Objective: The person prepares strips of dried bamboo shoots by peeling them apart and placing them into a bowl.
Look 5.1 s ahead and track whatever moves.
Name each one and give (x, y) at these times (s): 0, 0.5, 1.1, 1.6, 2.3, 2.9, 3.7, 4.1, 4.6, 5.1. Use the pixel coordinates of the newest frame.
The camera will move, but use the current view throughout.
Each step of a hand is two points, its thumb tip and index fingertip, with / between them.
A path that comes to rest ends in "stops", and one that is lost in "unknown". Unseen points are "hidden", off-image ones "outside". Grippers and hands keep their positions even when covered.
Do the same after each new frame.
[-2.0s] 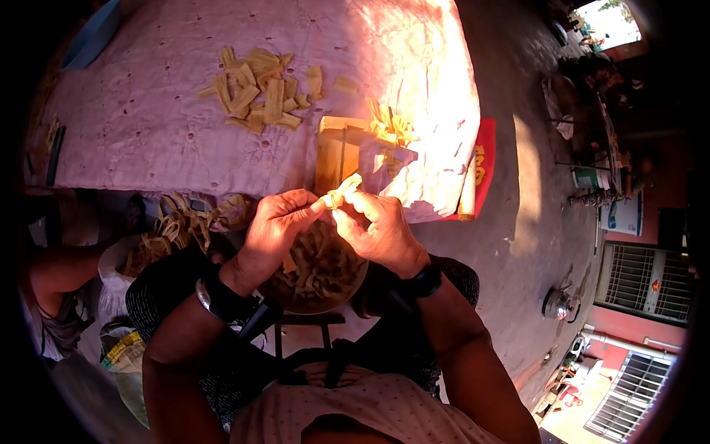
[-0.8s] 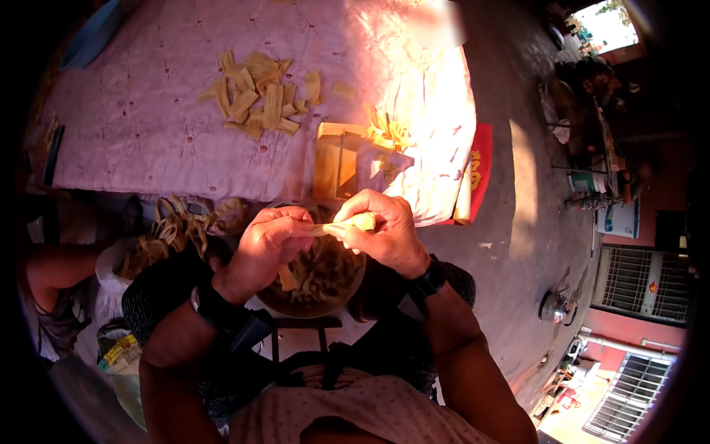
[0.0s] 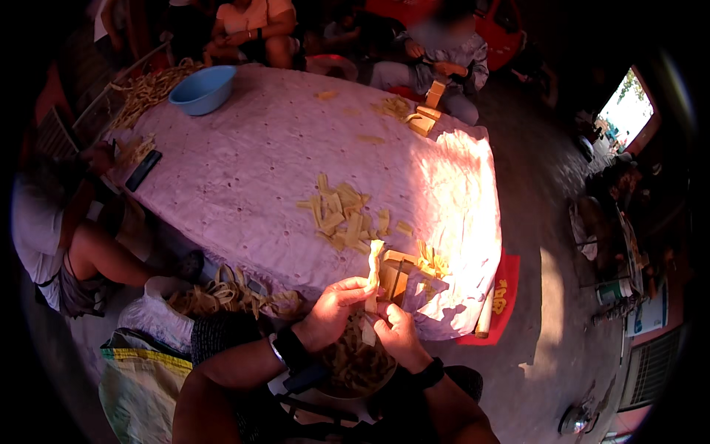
short pale yellow strip: (373, 283) (374, 301) (378, 301) (373, 312) (369, 310) (374, 318) (374, 316) (378, 320) (380, 311) (381, 318)
left hand: (369, 286)/(379, 288) (358, 287)/(369, 268) (374, 313)/(376, 306) (368, 312)/(359, 308) (367, 312)/(368, 307) (373, 322)/(376, 320) (372, 314)/(373, 315) (373, 320)/(372, 327) (362, 306)/(350, 309) (360, 310)/(354, 315)
right hand: (372, 316)/(369, 308) (377, 315)/(377, 326) (383, 311)/(374, 296) (363, 321)/(363, 293) (380, 317)/(376, 303) (384, 317)/(382, 312) (377, 327)/(386, 327) (381, 316)/(385, 331) (384, 323)/(391, 309) (383, 323)/(387, 318)

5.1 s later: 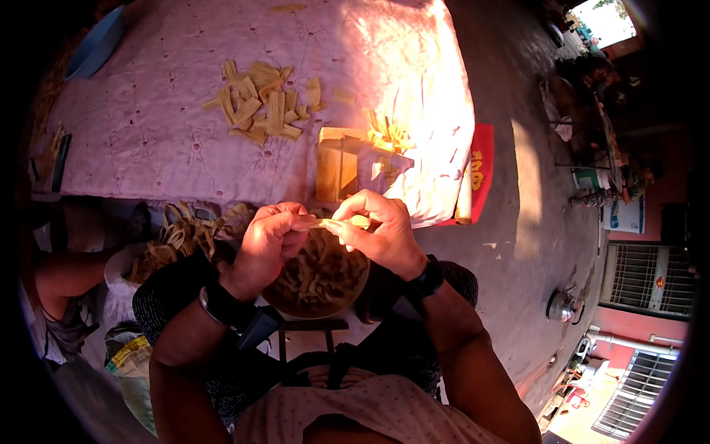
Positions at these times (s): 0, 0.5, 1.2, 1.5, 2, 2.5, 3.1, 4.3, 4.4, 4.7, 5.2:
short pale yellow strip: (333, 223) (347, 170) (344, 198) hidden hidden hidden hidden hidden hidden hidden hidden
tangled bunch of pale yellow strips: (191, 230) (191, 230) (191, 230) (191, 230) (191, 230) (191, 230) (191, 244) (191, 238) (187, 235) (182, 241) (203, 253)
left hand: (304, 219)/(298, 227) (329, 162)/(326, 171) (332, 192)/(314, 207) (246, 176)/(259, 211) (157, 169)/(179, 198) (102, 193)/(115, 202) (200, 247)/(176, 241) (182, 228)/(181, 220) (175, 226)/(174, 217) (162, 226)/(163, 221) (190, 232)/(188, 226)
right hand: (337, 228)/(341, 222) (357, 170)/(362, 167) (350, 202)/(363, 203) (326, 213)/(339, 212) (327, 261)/(322, 227) (309, 270)/(294, 243) (309, 276)/(285, 249) (321, 274)/(310, 261) (320, 272)/(309, 260) (317, 274)/(305, 261) (323, 280)/(313, 265)

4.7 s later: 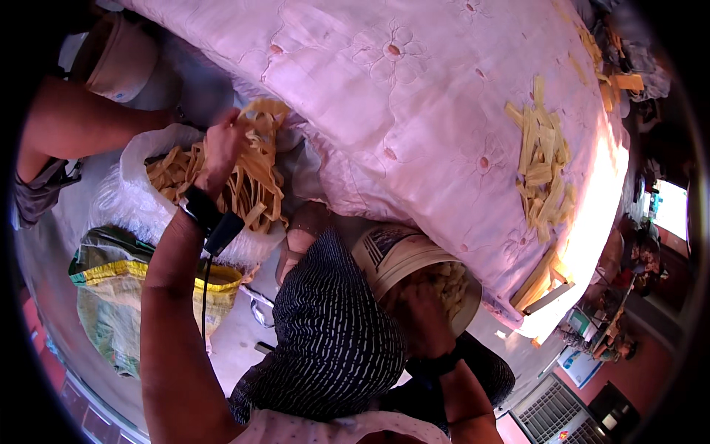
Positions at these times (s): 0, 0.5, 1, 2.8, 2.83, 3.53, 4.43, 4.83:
tangled bunch of pale yellow strips: (253, 161) (261, 176) (236, 163) (558, 392) (557, 387) (571, 391) (444, 307) (461, 327)
left hand: (241, 129)/(244, 121) (262, 148)/(263, 139) (221, 132)/(226, 126) (559, 370)/(567, 368) (560, 370)/(569, 367) (574, 389)/(584, 382) (431, 291)/(429, 274) (466, 295)/(465, 283)
right hand: (408, 310)/(407, 294) (405, 316)/(406, 298) (401, 308)/(407, 289) (465, 361)/(458, 347) (461, 351)/(457, 333) (531, 352)/(549, 339) (436, 317)/(442, 298) (419, 345)/(417, 340)

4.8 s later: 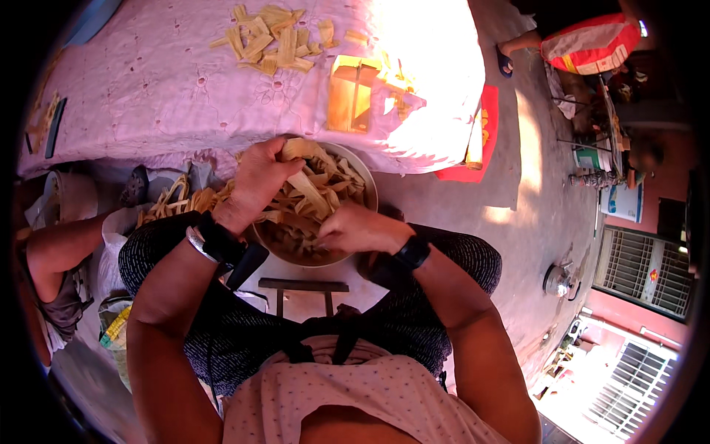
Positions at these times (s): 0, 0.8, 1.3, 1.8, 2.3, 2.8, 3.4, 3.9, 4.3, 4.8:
tangled bunch of pale yellow strips: (311, 186) (326, 200) stops
long pale yellow strip: (297, 150) (296, 128) (366, 160) (411, 126) (389, 137) (375, 164) (373, 170) (359, 176) (369, 152) (316, 145)
left hand: (303, 161)/(301, 154) (292, 121)/(307, 134) (355, 174)/(366, 186) (342, 127)/(332, 135) (362, 155)/(356, 128) (357, 144)/(345, 161) (374, 165)/(369, 180) (371, 165)/(355, 181) (352, 139)/(334, 164) (312, 136)/(325, 144)
right hand: (330, 240)/(330, 238) (315, 227)/(307, 217) (351, 165)/(361, 146) (483, 129)/(482, 126) (402, 183)/(401, 174) (389, 187)/(396, 189) (389, 174)/(387, 184) (363, 188)/(361, 195) (378, 154)/(354, 153) (330, 163)/(314, 131)

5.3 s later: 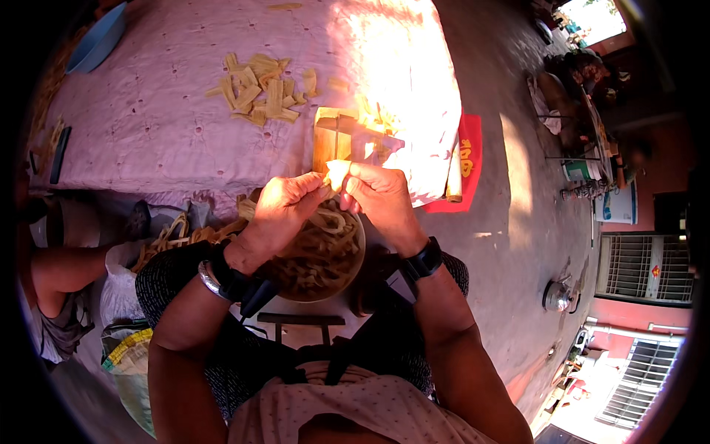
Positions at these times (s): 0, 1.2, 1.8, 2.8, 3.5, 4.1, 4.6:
long pale yellow strip: (335, 175) (321, 195) (331, 194) (321, 202) (321, 194) (318, 147) (329, 208)
left hand: (326, 191)/(329, 194) (309, 188)/(312, 203) (328, 194)/(329, 203) (316, 197)/(317, 207) (298, 184)/(289, 200) (302, 145)/(298, 150) (334, 208)/(334, 206)
right hand: (348, 178)/(331, 173) (333, 196)/(340, 182) (335, 203)/(345, 193) (332, 209)/(343, 199) (348, 198)/(357, 192) (350, 150)/(357, 151) (333, 178)/(340, 178)

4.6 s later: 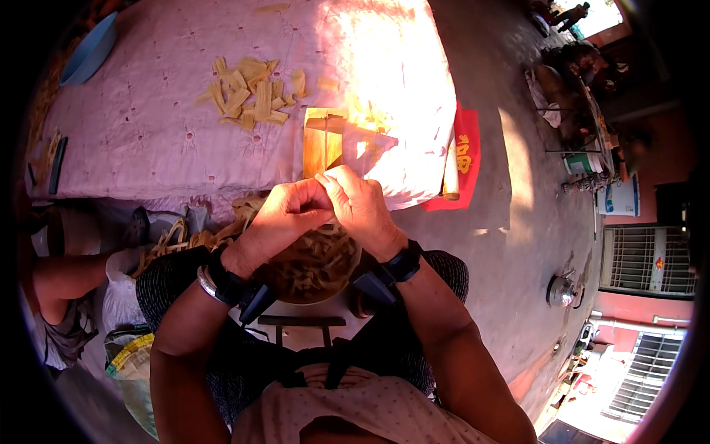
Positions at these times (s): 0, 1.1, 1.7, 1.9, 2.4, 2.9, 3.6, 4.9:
long pale yellow strip: (322, 211) (294, 194) (322, 186) (316, 191) (316, 181) (307, 192) (312, 147) (302, 186)
left hand: (327, 211)/(326, 209) (301, 180)/(314, 191) (311, 193)/(317, 191) (304, 194)/(309, 195) (293, 178)/(293, 199) (294, 185)/(295, 198) (290, 148)/(284, 153) (302, 170)/(297, 179)
right hand: (324, 180)/(332, 179) (317, 206)/(292, 187) (329, 184)/(320, 186) (327, 188)/(324, 188) (345, 172)/(353, 174) (326, 195)/(331, 190) (346, 150)/(353, 152) (317, 211)/(303, 205)

